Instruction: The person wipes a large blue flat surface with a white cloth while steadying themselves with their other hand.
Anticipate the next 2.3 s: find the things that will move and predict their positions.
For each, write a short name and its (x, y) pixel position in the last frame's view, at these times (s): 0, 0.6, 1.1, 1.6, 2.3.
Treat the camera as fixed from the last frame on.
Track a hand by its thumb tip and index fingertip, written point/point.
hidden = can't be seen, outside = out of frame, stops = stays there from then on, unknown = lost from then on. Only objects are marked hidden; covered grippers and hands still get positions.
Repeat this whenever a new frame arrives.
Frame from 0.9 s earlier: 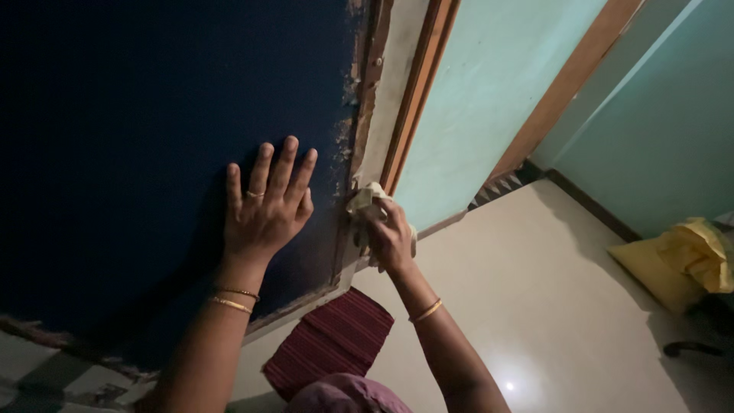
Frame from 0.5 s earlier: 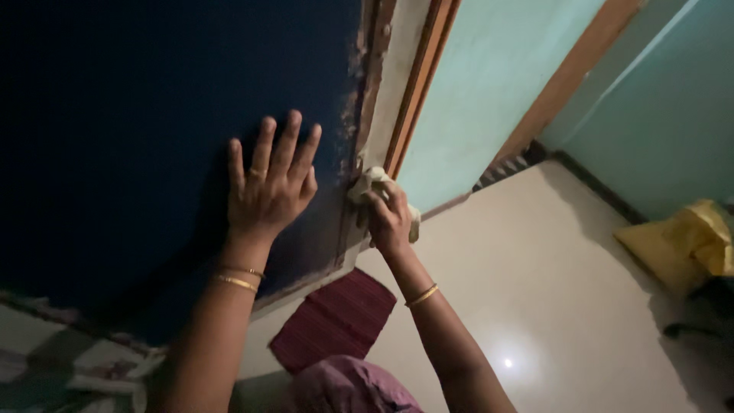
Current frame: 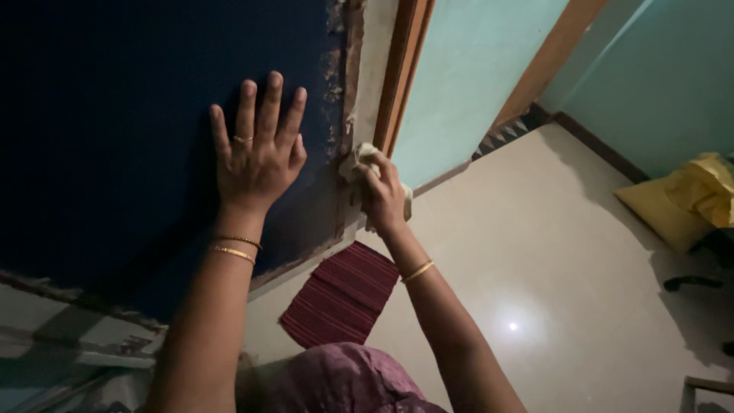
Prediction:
white cloth: (365, 170) (360, 197) (356, 220) (353, 252) (350, 189)
left hand: (298, 131)/(300, 95) (296, 130)/(302, 93) (296, 133)/(303, 93) (304, 132)/(307, 95) (342, 155)/(324, 90)
right hand: (363, 185)/(360, 168) (358, 206)/(359, 193) (358, 230)/(358, 211) (358, 256)/(353, 241) (352, 203)/(366, 179)

